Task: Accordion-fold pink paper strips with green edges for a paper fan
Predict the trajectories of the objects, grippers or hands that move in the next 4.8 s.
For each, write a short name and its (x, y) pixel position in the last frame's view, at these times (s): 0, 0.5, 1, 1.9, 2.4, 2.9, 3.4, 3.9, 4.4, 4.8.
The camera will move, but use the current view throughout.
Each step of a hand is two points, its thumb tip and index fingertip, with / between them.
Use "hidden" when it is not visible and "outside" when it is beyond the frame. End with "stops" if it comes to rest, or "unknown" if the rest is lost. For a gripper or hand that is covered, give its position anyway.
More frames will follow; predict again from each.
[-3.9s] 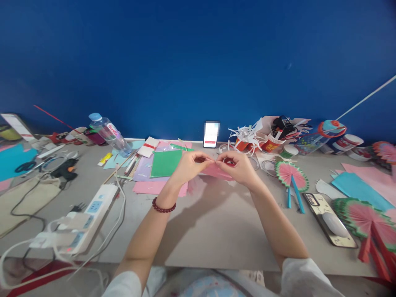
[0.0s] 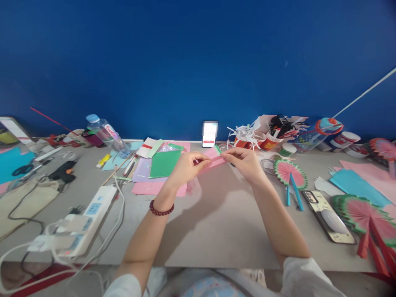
pleated pink paper with green edge: (212, 158) (211, 159) (218, 153) (216, 165) (217, 163) (221, 164) (227, 163) (217, 164) stops
left hand: (211, 161)/(212, 165) (213, 159)/(215, 161) (214, 158)/(216, 158) (215, 158)/(219, 157) (215, 157)/(218, 157) (217, 160)/(222, 160) (222, 165)/(224, 160) (210, 164)/(219, 159) (217, 161)/(220, 161) (215, 160)/(219, 161)
right hand: (223, 155)/(221, 156) (217, 162)/(214, 155) (218, 160)/(215, 160) (221, 158)/(217, 157) (222, 158)/(218, 158) (223, 159)/(219, 161) (225, 159)/(222, 165) (223, 163)/(219, 164) (224, 162)/(221, 163) (221, 163)/(218, 161)

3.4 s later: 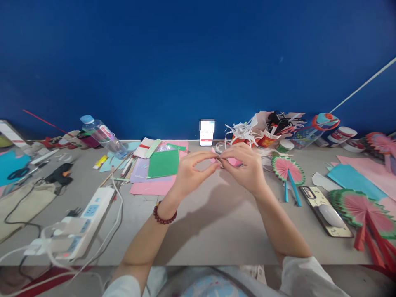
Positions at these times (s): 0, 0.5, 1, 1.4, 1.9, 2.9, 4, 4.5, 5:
pleated pink paper with green edge: (223, 161) (214, 163) (213, 162) (213, 162) (212, 163) (207, 166) (208, 158) stops
left hand: (218, 163)/(220, 158) (206, 162)/(215, 157) (213, 159)/(217, 159) (212, 158)/(216, 159) (212, 157)/(216, 161) (208, 155)/(208, 156) (206, 156)/(207, 158) stops
right hand: (222, 157)/(218, 163) (220, 161)/(215, 162) (220, 160)/(218, 161) (217, 161)/(215, 159) (218, 158)/(216, 161) (213, 160)/(211, 160) (211, 158)/(210, 159) (213, 156)/(213, 159) (211, 159)/(210, 162)

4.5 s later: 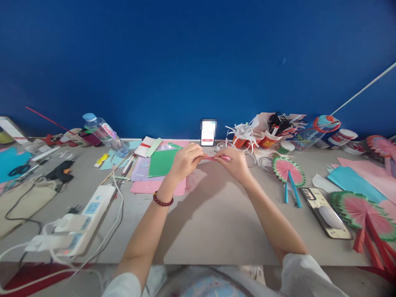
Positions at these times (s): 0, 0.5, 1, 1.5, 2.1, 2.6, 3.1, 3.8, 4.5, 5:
left hand: (206, 155)/(205, 158) (207, 157)/(207, 160) (203, 154)/(204, 158) (205, 155)/(206, 159) (206, 156)/(207, 159) (212, 160)/(211, 162) (209, 157)/(208, 161) stops

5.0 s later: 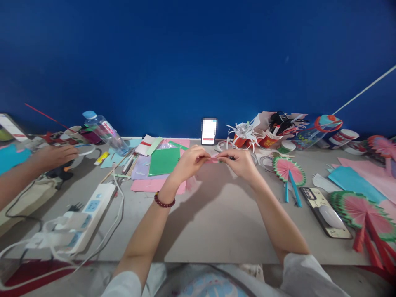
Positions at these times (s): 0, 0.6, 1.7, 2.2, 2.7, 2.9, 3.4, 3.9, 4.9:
pleated pink paper with green edge: (211, 160) (214, 156) (207, 157) (200, 181) (201, 176) (202, 177) (202, 178) (202, 180) (200, 176)
left hand: (211, 157)/(211, 161) (214, 156)/(215, 159) (213, 154)/(216, 151) (213, 154)/(218, 153) (217, 158)/(219, 158) (219, 159)/(222, 160) (218, 160)/(221, 160) (218, 162)/(222, 162) (216, 157)/(218, 159)

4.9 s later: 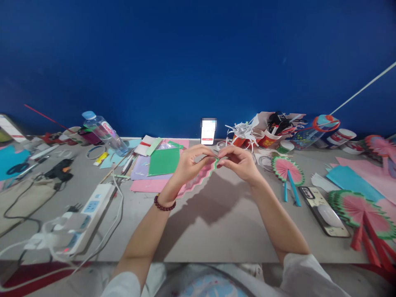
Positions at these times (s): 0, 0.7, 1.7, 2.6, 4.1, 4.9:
pleated pink paper with green edge: (199, 176) (214, 172) (216, 158) (201, 175) (202, 182) (205, 178)
left hand: (214, 156)/(217, 159) (215, 158)/(217, 159) (213, 157)/(215, 157) (217, 160)/(219, 159) (218, 161)/(222, 163) (225, 167)/(223, 158)
right hand: (221, 161)/(220, 158) (224, 154)/(223, 154) (222, 154)/(221, 156) (221, 159)/(219, 156) (224, 160)/(223, 160) (226, 158)/(222, 160)

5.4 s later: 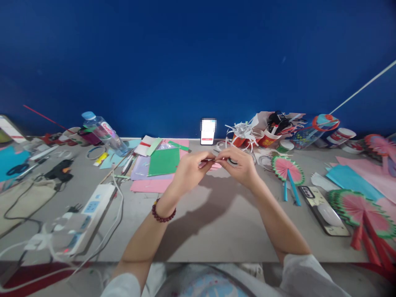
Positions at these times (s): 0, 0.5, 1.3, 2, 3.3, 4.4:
pleated pink paper with green edge: (214, 166) (218, 170) (216, 172) (214, 171) (214, 161) (217, 175)
left hand: (215, 161)/(218, 161) (216, 158)/(216, 159) (208, 149)/(207, 151) (203, 147)/(200, 148) (205, 146)/(201, 147) (209, 148)/(204, 149)
right hand: (218, 160)/(216, 162) (218, 160)/(217, 159) (219, 159)/(216, 155) (223, 157)/(216, 154) (223, 156)/(222, 139) (220, 160)/(216, 160)

